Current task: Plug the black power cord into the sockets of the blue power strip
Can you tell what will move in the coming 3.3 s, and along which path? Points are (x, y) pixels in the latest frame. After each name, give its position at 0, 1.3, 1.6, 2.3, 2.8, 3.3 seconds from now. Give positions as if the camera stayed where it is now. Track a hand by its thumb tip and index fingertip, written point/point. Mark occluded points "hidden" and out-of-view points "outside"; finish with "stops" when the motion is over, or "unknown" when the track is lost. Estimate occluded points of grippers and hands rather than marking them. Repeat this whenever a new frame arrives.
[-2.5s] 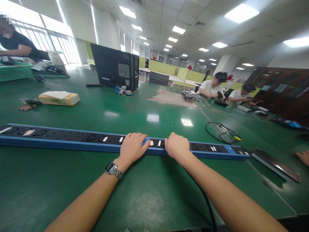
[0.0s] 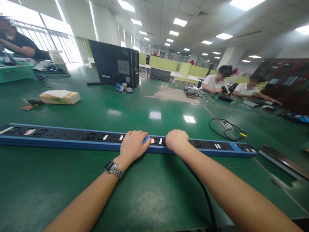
black power cord with plug: (201, 184) (197, 179) (181, 168) (151, 181) (151, 180) (138, 172)
left hand: (150, 138)/(148, 136) (181, 141)/(183, 147) (162, 109)/(165, 119) (146, 134)/(143, 148) (148, 137)/(147, 150) (98, 117)/(105, 127)
right hand: (169, 138)/(172, 139) (181, 132)/(183, 139) stops

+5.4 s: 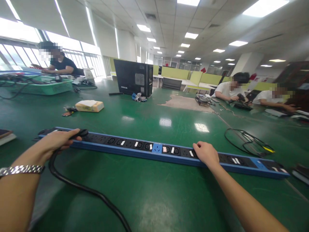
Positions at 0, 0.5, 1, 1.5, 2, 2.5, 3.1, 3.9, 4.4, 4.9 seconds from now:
black power cord with plug: (72, 184) (86, 187) (116, 179) (159, 183) (140, 191) (132, 190) (153, 194) (167, 191) (198, 193) (212, 193)
left hand: (81, 134)/(81, 139) (112, 135)/(114, 144) (104, 126)/(110, 132) (126, 143)/(126, 149) (128, 141)/(123, 154) (132, 143)/(122, 151) (156, 145)/(152, 157) (171, 148)/(168, 159) (191, 149)/(191, 160) (168, 146)/(168, 143)
right hand: (195, 144)/(196, 151) (195, 144)/(195, 150) (195, 144)/(195, 150) (195, 144)/(195, 150) (194, 144)/(195, 150) (195, 144)/(195, 150) (195, 144)/(196, 151) (194, 144)/(196, 150) (194, 140)/(192, 146) (185, 147)/(188, 150)

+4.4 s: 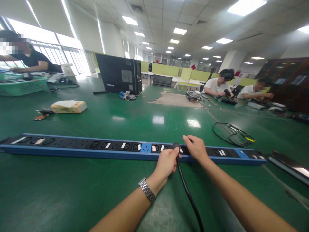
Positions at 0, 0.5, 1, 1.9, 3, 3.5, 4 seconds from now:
black power cord with plug: (186, 189) (200, 188) (206, 185) (194, 188) (247, 199) (266, 195) (275, 198)
left hand: (179, 146)/(180, 157) (156, 145)/(157, 141) (157, 148)/(158, 144) stops
right hand: (183, 137)/(182, 143) (174, 144)/(177, 147) (173, 141)/(176, 144) (174, 143)/(176, 145) (208, 146)/(210, 148) (227, 144)/(229, 147) (234, 147)/(238, 151)

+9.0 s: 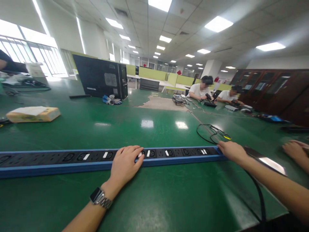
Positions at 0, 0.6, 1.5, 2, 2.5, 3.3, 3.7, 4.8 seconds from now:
black power cord with plug: (258, 188) (258, 185) (260, 192) (262, 201) (262, 181) (261, 188) (261, 188) (261, 167)
right hand: (219, 147)/(222, 149) (219, 146)/(222, 150) (219, 146)/(221, 149) (219, 145)/(223, 150) (243, 127)/(244, 133) (221, 145)/(224, 149) (218, 145)/(222, 149) (239, 120)/(242, 129)

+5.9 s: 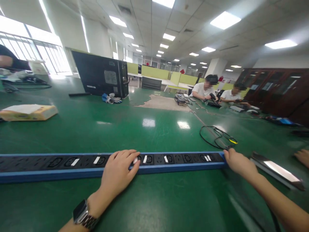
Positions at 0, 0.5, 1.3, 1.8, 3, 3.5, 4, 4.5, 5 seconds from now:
black power cord with plug: (268, 206) (271, 202) (270, 195) (265, 196) (252, 189) (234, 197) (244, 189) (196, 198) (195, 197)
left hand: (139, 159)/(141, 153) (139, 160)/(142, 154) (146, 170)/(141, 151) stops
right hand: (226, 152)/(229, 158) (223, 151)/(228, 157) (240, 144)/(242, 152) (225, 149)/(230, 156) (216, 138)/(220, 145) (197, 150)/(202, 153) (201, 135)/(203, 142) (161, 149)/(165, 152) (163, 148)/(167, 150)

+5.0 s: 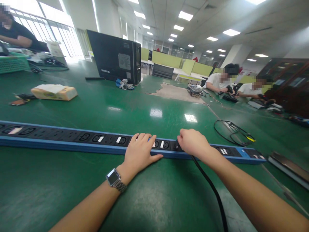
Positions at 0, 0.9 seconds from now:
black power cord with plug: (211, 184) (206, 189)

